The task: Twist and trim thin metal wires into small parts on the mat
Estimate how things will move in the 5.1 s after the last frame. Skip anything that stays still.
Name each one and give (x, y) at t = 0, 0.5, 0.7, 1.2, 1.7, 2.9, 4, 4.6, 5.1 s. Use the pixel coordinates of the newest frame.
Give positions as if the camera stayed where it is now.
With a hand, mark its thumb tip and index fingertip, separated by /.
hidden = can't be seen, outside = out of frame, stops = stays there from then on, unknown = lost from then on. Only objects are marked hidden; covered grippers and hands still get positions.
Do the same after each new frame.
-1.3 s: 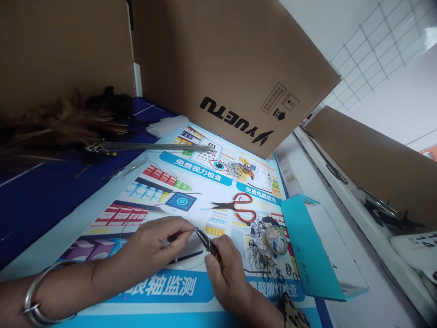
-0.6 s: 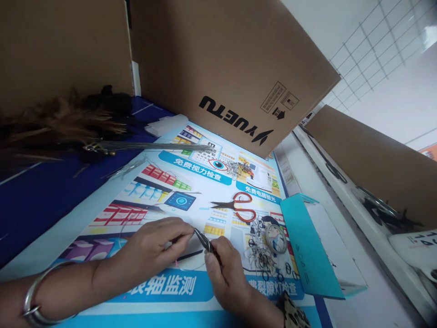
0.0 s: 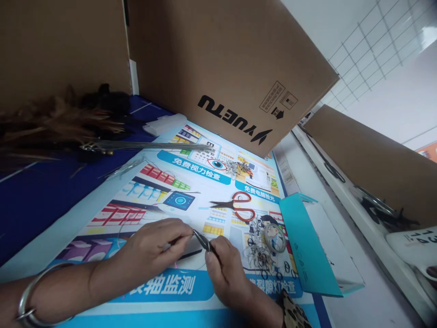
yellow-handled pliers: (210, 247) (210, 246) (214, 243) (214, 240) (219, 229) (218, 220) (212, 242) (217, 235) (217, 235)
left hand: (185, 233)/(189, 243) (187, 235)/(189, 245) (194, 233)/(197, 241) (192, 225)/(187, 238) (190, 226)/(189, 237) unknown
right hand: (208, 254)/(208, 260) (209, 253)/(207, 260) (213, 249)/(212, 257) (213, 245)/(212, 251) (206, 242)/(208, 238) (212, 229)/(213, 213) (212, 255)/(208, 238) (217, 245)/(214, 229) (219, 247)/(214, 231)

